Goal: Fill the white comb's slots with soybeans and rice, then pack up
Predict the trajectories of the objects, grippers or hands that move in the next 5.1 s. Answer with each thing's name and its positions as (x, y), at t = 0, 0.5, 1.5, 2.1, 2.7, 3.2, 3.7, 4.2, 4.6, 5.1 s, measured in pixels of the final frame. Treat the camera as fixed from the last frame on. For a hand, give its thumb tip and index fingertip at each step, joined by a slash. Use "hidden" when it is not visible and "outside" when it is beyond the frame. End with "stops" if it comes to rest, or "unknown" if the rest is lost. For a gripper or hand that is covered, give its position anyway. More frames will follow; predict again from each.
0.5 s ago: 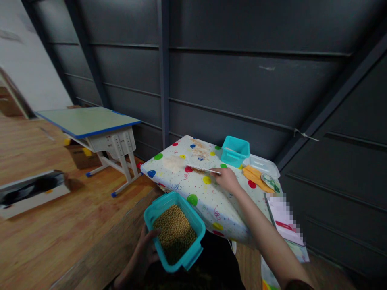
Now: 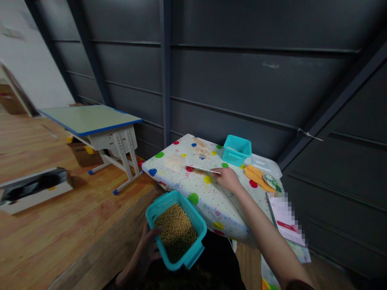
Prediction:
teal container of soybeans: hidden (176, 229) hidden (177, 227) (180, 221) (183, 220) (183, 220) (182, 219) stops
white slotted comb: (203, 170) (204, 170) (204, 172) (211, 173) (200, 178) (213, 180) (231, 200) (215, 211) (222, 197) (218, 197)
small pile of loose soybeans: (201, 172) (200, 174) (199, 176) (200, 177) (197, 182) (193, 185) stops
right hand: (217, 175)/(210, 173) (216, 175)/(210, 176) (216, 177)/(213, 181) (220, 179)/(219, 185) (212, 185)/(210, 188) (222, 185)/(224, 185) (234, 205)/(248, 192) (224, 216)/(235, 200) (227, 202)/(237, 190) (222, 203)/(234, 190)

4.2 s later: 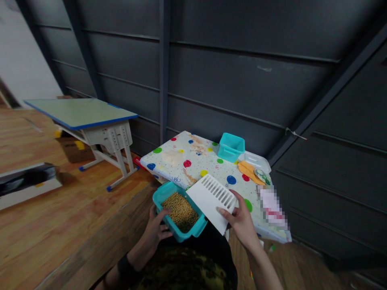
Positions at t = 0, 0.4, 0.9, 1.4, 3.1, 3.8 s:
teal container of soybeans: (180, 210) (179, 210) (177, 209) (175, 208) (170, 206) (176, 219)
white slotted comb: (212, 201) (217, 189) (214, 188) (207, 191) (219, 173) (216, 152)
left hand: (170, 208)/(162, 203) (169, 207)/(161, 203) (167, 206)/(158, 201) (165, 204)/(157, 200) (159, 200)/(151, 201) (166, 216)/(160, 209)
right hand: (220, 204)/(229, 191) (222, 193)/(232, 183) (218, 194)/(228, 183) (211, 196)/(221, 184) (223, 178)/(232, 169) (221, 158)/(225, 147)

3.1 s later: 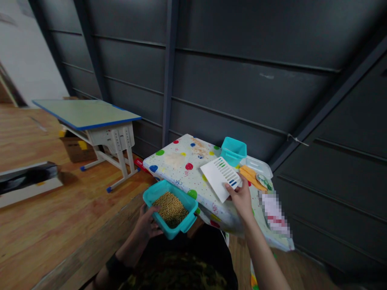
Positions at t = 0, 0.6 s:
teal container of soybeans: (171, 209) (177, 223)
white slotted comb: (221, 177) (218, 156)
left hand: (160, 203)/(152, 204) (167, 219)/(160, 212)
right hand: (225, 182)/(234, 173) (223, 162)/(227, 151)

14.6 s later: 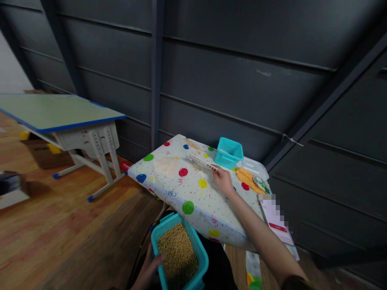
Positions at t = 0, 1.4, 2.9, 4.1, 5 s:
teal container of soybeans: (179, 252) (179, 255) (176, 233) (181, 235) (173, 228)
white slotted comb: (203, 164) (209, 188) (207, 175) (207, 193) (201, 199)
left hand: (163, 249)/(160, 236) (168, 247)/(158, 239) (165, 230)/(154, 224) (170, 234)/(160, 225) (161, 227)/(150, 222)
right hand: (213, 171)/(207, 167) (224, 202)/(218, 192) (219, 183)/(215, 182) (218, 209)/(211, 207) (214, 217)/(207, 210)

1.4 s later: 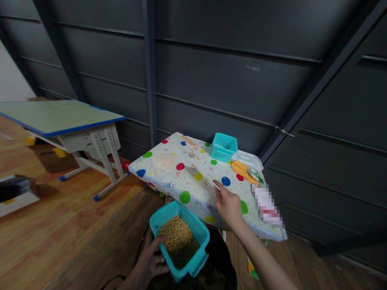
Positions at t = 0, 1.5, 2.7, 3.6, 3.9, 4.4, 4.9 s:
teal container of soybeans: (179, 240) (175, 221) (179, 222) (172, 216) stops
white slotted comb: (204, 179) (202, 167) (201, 182) (195, 187) (204, 168) (198, 179) (191, 196)
left hand: (168, 233)/(160, 228) (165, 217)/(155, 214) (169, 220)/(160, 214) (161, 215)/(152, 212) stops
right hand: (219, 190)/(212, 182) (213, 174)/(210, 173) (210, 195)/(206, 195) (207, 201)/(201, 197) (213, 177)/(211, 178) (208, 189)/(205, 192) (204, 205)/(199, 205)

